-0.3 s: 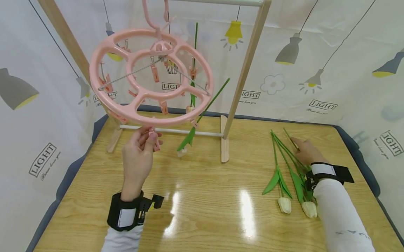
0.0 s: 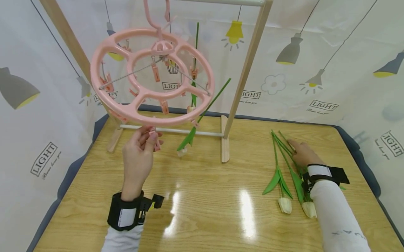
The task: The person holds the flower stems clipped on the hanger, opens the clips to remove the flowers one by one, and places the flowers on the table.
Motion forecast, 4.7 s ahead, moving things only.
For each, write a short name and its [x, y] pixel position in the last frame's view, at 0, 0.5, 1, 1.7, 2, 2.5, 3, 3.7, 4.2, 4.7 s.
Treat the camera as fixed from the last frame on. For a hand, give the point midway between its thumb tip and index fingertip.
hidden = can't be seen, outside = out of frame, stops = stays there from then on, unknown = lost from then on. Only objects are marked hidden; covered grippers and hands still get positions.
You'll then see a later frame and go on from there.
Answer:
white tulip: [303, 167] [303, 168] [303, 168] [306, 172] [308, 175] stops
pale pink tulip: [201, 118] [201, 118] [201, 118] [201, 118] [201, 118] [208, 116] [210, 120] [208, 120] [200, 130] [193, 142]
left hand: [159, 129] [161, 129] [163, 128] [166, 130] [168, 130] [166, 129] [175, 133] [193, 126] stops
right hand: [288, 146] [286, 147] [286, 152] [267, 136] [235, 129] [204, 114] [205, 116] [209, 119] [203, 126] [208, 126]

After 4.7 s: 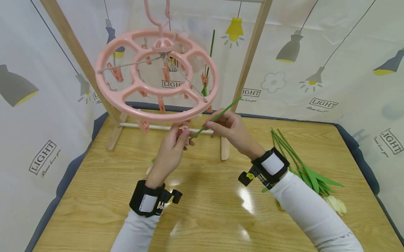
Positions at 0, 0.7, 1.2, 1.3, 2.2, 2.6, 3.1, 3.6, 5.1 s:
pale pink tulip: [194, 137] [192, 138] [187, 140] [187, 140] [189, 138] [188, 138] [190, 138] [197, 137] [262, 115]
left hand: [191, 126] [191, 125] [186, 128] [186, 128] [186, 127] [184, 127] [184, 129] [180, 128] [164, 124]
right hand: [208, 124] [224, 109] [223, 113] [222, 113] [214, 112] [210, 114] [209, 113] [214, 111] [271, 86]

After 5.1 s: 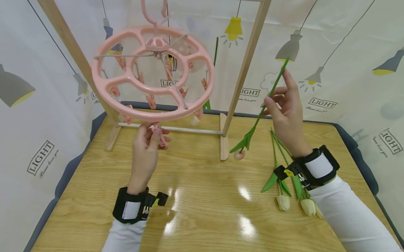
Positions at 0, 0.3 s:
pale pink tulip: [261, 115] [276, 109]
right hand: [270, 86] [283, 80]

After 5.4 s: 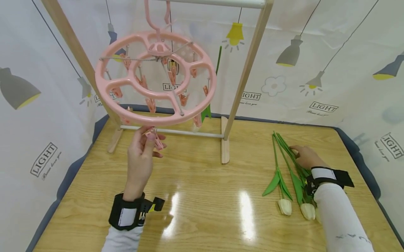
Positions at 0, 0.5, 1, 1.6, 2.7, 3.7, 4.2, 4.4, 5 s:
pale pink tulip: [212, 90] [212, 90] [212, 90] [212, 90] [212, 90] [213, 100] [213, 102] [214, 104] [206, 117]
right hand: [290, 151] [290, 151] [290, 151] [291, 150] [220, 118] [206, 104] [206, 104] [205, 107] [195, 117]

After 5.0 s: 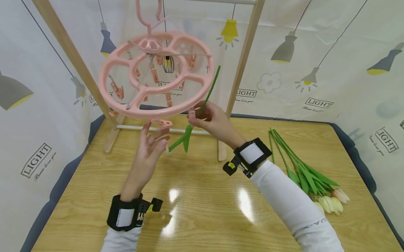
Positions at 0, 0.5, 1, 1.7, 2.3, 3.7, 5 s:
pale pink tulip: [199, 114] [186, 123] [181, 128] [178, 131] [172, 133] [172, 138] [172, 138]
left hand: [160, 129] [157, 129] [172, 134] [179, 140] [174, 124] [178, 124] [175, 128]
right hand: [190, 116] [179, 126] [174, 130] [186, 120] [186, 126] [208, 104] [197, 108]

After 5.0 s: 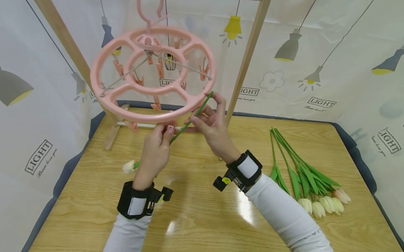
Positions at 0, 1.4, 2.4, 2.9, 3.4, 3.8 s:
pale pink tulip: [175, 137] [201, 130] [253, 116] [277, 110] [295, 110] [301, 119]
left hand: [177, 126] [168, 127] stops
right hand: [200, 106] [215, 103] [262, 86] [285, 79] [301, 76] [305, 81]

